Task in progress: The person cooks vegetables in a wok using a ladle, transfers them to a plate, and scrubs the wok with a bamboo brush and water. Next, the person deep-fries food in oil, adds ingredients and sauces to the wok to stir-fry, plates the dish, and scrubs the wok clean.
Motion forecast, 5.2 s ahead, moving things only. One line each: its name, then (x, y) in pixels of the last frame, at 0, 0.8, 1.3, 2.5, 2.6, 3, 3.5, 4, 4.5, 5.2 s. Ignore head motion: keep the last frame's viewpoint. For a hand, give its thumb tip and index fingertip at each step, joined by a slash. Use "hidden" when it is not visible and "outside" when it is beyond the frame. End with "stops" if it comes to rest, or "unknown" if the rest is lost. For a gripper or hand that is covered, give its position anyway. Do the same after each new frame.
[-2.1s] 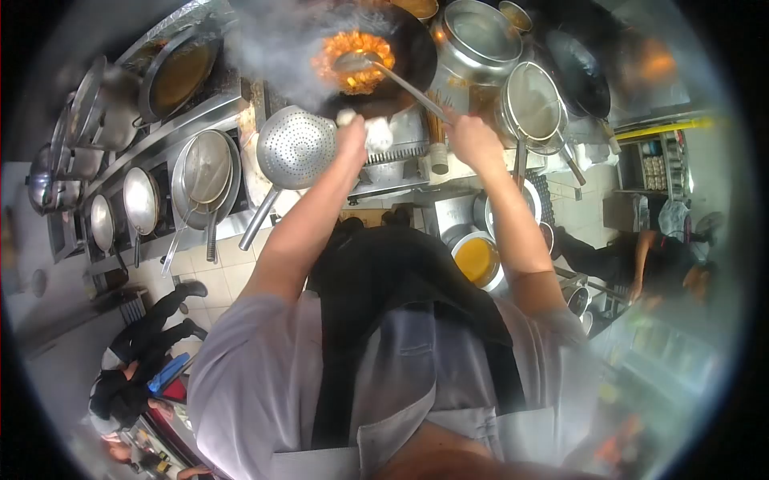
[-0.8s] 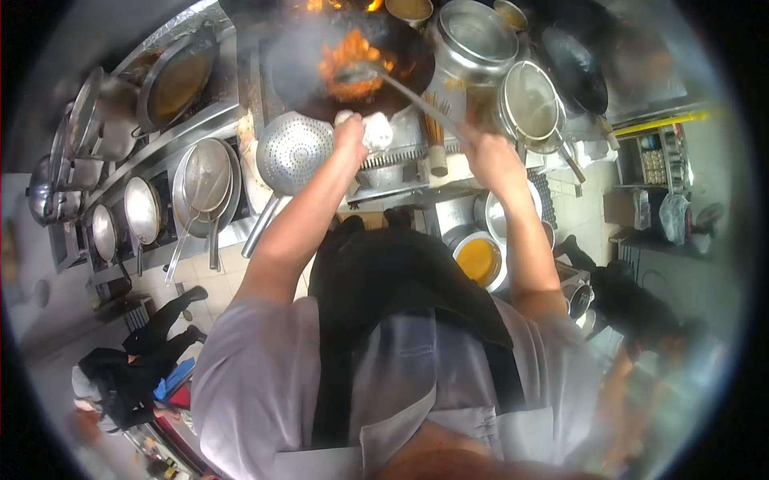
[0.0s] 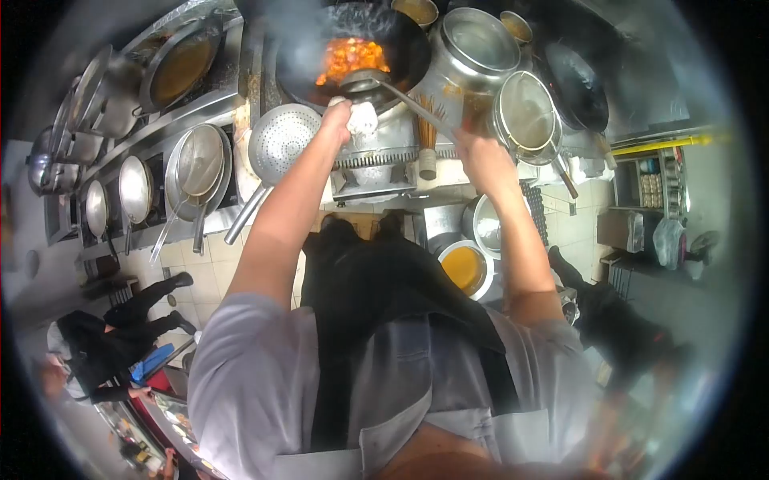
black wok: (353, 58) (343, 64) (340, 68) (343, 69) (342, 67) (345, 66) (357, 60) (355, 87) (353, 144) (373, 178)
long steel ladle: (408, 102) (382, 104) (377, 96) (377, 109) (372, 110) (383, 94) (365, 96) (358, 125) (365, 325) (328, 298)
white cloth: (361, 118) (363, 128) (364, 132) (353, 135) (357, 133) (355, 143) (342, 129) (357, 143) (352, 252) (338, 239)
orange stir-fried food: (353, 59) (334, 62) (335, 44) (335, 52) (332, 66) (335, 39) (341, 39) (332, 97) (343, 185) (344, 190)
left hand: (350, 100)/(355, 101) (348, 102)/(353, 103) (350, 115)/(355, 116) (341, 119)/(346, 118) (343, 107)/(348, 108) (342, 123)/(344, 122) (358, 130)/(360, 128) (348, 119)/(363, 119) (340, 234)/(342, 231) (337, 219)/(343, 223)
right hand: (464, 147)/(459, 130) (440, 148)/(437, 136) (431, 151)/(431, 134) (424, 158)/(428, 151) (421, 151)/(427, 146) (417, 183)/(419, 176) (358, 125)/(354, 136) (387, 137)/(371, 140) (402, 344)/(377, 342) (336, 320)/(322, 303)

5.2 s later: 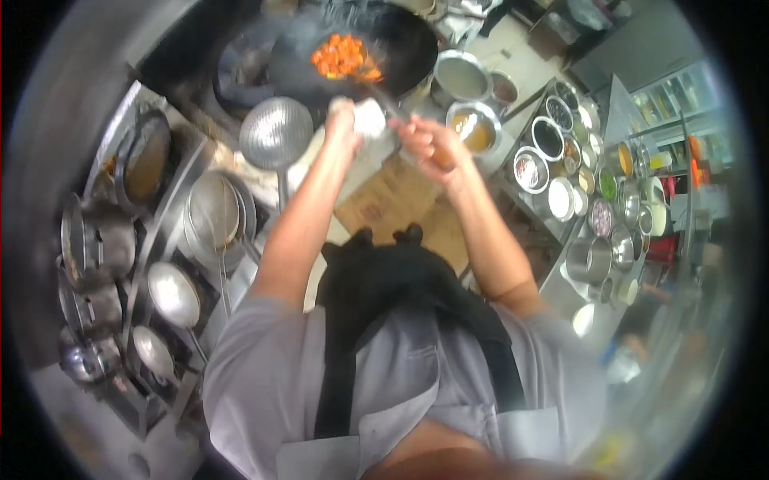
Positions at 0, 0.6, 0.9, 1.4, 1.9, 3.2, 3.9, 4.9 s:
black wok: (354, 55) (322, 58) (336, 84) (416, 128) (542, 227) (543, 258) (534, 262) (540, 276)
long steel ladle: (396, 112) (366, 124) (358, 127) (434, 199) (558, 361) (530, 382) (526, 368) (521, 374)
white cloth: (368, 119) (339, 163) (349, 167) (367, 222) (451, 259) (458, 262) (449, 254) (456, 273)
orange stir-fried food: (345, 59) (326, 70) (326, 79) (414, 116) (603, 285) (558, 361) (555, 356) (555, 356)
left hand: (355, 104)/(361, 104) (333, 149)/(330, 140) (337, 146)/(340, 145) (368, 197)/(372, 196) (466, 244)/(469, 245) (476, 249)/(476, 253) (470, 244)/(471, 249) (477, 262)/(477, 265)
right hand: (416, 121)/(396, 125) (416, 137)/(389, 143) (394, 152)/(375, 156) (460, 270)/(440, 256) (514, 419)/(516, 393) (507, 382)/(500, 379) (496, 358)/(498, 364) (482, 372)/(490, 379)

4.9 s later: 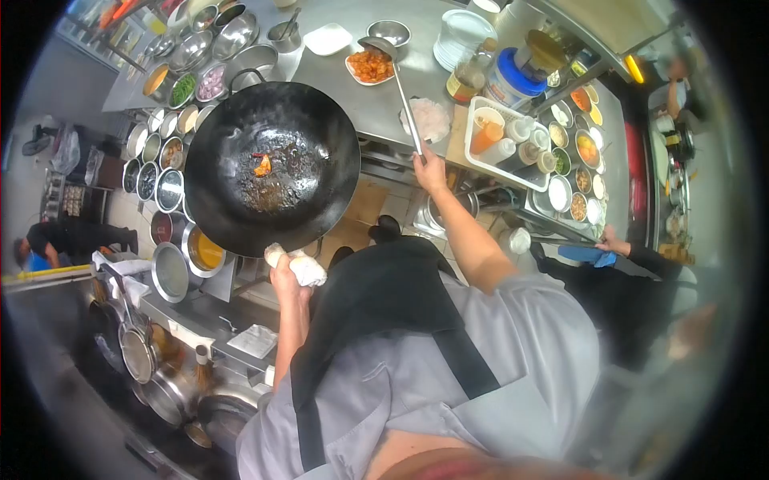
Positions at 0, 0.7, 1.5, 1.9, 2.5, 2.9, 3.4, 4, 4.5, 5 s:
black wok: (272, 169) (282, 158) (275, 146) (283, 138) (298, 143) (291, 131) (303, 133) (294, 148) (295, 144) (300, 137)
long steel ladle: (404, 102) (403, 94) (370, 115) (330, 183) (352, 169) (356, 154) (333, 171) (421, 84) stops
white cloth: (306, 269) (313, 259) (316, 234) (322, 226) (324, 241) (331, 226) (332, 235) (331, 247) (337, 243) (338, 238)
left hand: (287, 255)/(291, 250) (293, 243)/(297, 239) (298, 220)/(297, 218) (301, 208)/(304, 205) (307, 223)/(308, 220) (308, 208)/(310, 204) (315, 218)/(315, 215) (307, 230)/(311, 227) (313, 226)/(317, 223) (309, 221)/(318, 220)
right hand: (416, 154)/(424, 137) (419, 149)/(425, 133) (414, 172)/(408, 164) (384, 233)/(379, 234) (409, 217)/(398, 215) (403, 209)/(398, 200) (423, 199)/(401, 204) (441, 134)/(444, 123) (447, 133)/(450, 117) (451, 137)/(452, 121)

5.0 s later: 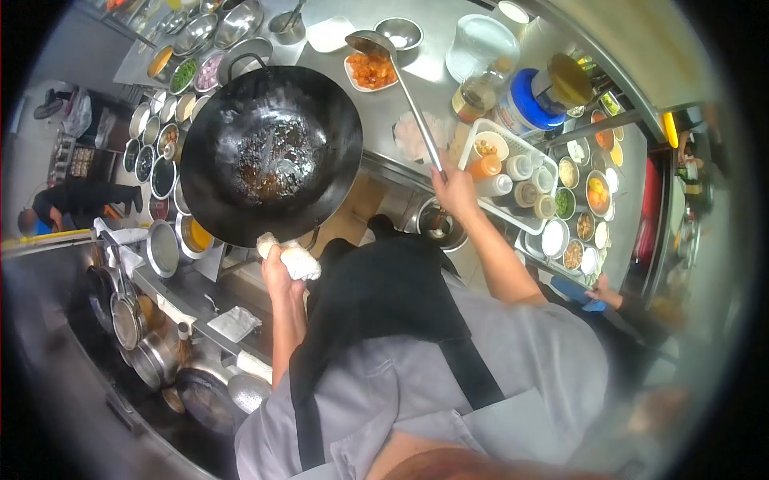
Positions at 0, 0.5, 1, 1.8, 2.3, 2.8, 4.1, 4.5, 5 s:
black wok: (272, 156) (270, 157) (265, 160) (155, 384) (201, 413) (194, 420) (196, 421) (201, 414) (206, 409)
long steel ladle: (411, 106) (411, 106) (409, 98) (237, 156) (133, 374) (148, 382) (138, 391) (143, 391) (137, 368)
white cloth: (299, 263) (302, 262) (299, 263) (203, 377) (211, 385) (215, 387) (215, 382) (202, 379) (211, 373)
left hand: (273, 243)/(282, 243) (278, 247)/(285, 245) (278, 249)/(283, 247) (191, 385)/(191, 382) (212, 398)/(210, 395) (213, 401)/(214, 394) (214, 391)/(214, 386) (203, 393)/(205, 387) (209, 383)/(212, 379)
right hand: (435, 170)/(442, 151) (440, 172)/(444, 153) (437, 164)/(443, 143) (333, 195)/(317, 196) (145, 355)/(141, 354) (165, 392)/(166, 389) (126, 375)/(133, 379) (137, 372)/(141, 372) (141, 363)/(143, 360)

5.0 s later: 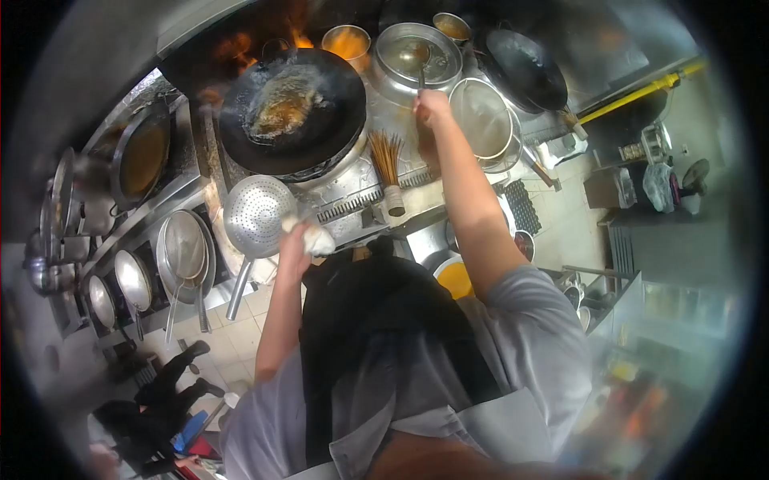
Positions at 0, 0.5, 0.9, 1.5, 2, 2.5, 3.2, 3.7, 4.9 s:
long steel ladle: (421, 74) (428, 85) (367, 139) (265, 179) (264, 182) (285, 183) (302, 173) (292, 166) (254, 168)
white cloth: (314, 238) (327, 252) (341, 223) (270, 232) (250, 227) (272, 230) (286, 217) (286, 217) (233, 213)
bamboo wok brush: (389, 174) (389, 174) (389, 174) (385, 169) (280, 127) (281, 113) (283, 118) (299, 99) (294, 97)
left hand: (304, 221)/(307, 218) (316, 234)/(326, 231) (333, 201)/(352, 198) (268, 211)/(281, 211) (247, 210)/(266, 213) (268, 216)/(281, 214) (283, 198)/(302, 200) (283, 197)/(295, 200) (236, 192)/(246, 198)
right hand: (420, 91)/(420, 97) (460, 96)/(444, 103) (411, 155)/(393, 164) (381, 196)/(399, 189) (321, 141)/(311, 124) (303, 120)/(302, 121) (316, 108)/(314, 108) (329, 101)/(325, 99) (317, 104)/(316, 100)

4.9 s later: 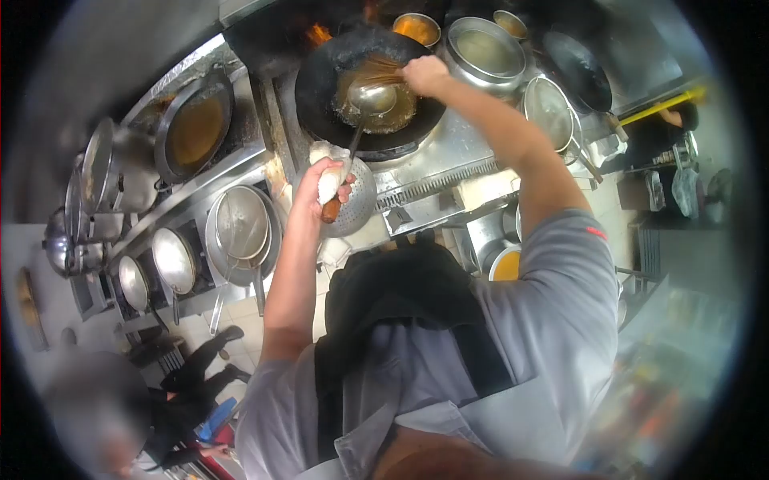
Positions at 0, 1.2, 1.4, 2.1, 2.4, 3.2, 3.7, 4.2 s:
long steel ladle: (357, 138) (340, 119) (375, 139) (395, 167) (424, 170) (431, 163) (469, 200) (486, 169)
white cloth: (329, 184) (308, 206) (334, 213) (349, 247) (371, 251) (355, 240) (436, 266) (495, 217)
bamboo wok brush: (384, 74) (467, 91) (467, 56) (484, 104) (525, 87) (593, 70) (588, 99) (524, 162)
left hand: (335, 161)/(343, 168) (302, 210)/(302, 194) (327, 217)/(325, 205) (357, 247)/(347, 239) (379, 250)/(373, 243) (351, 237)/(347, 228) (439, 269)/(432, 258) (503, 208)/(488, 200)
right hand: (413, 84)/(409, 80) (492, 119)/(477, 94) (518, 113)/(511, 85) (526, 147)/(517, 124) (558, 161)/(557, 135) (599, 147)/(605, 115) (600, 149)/(610, 120) (532, 208)/(544, 184)

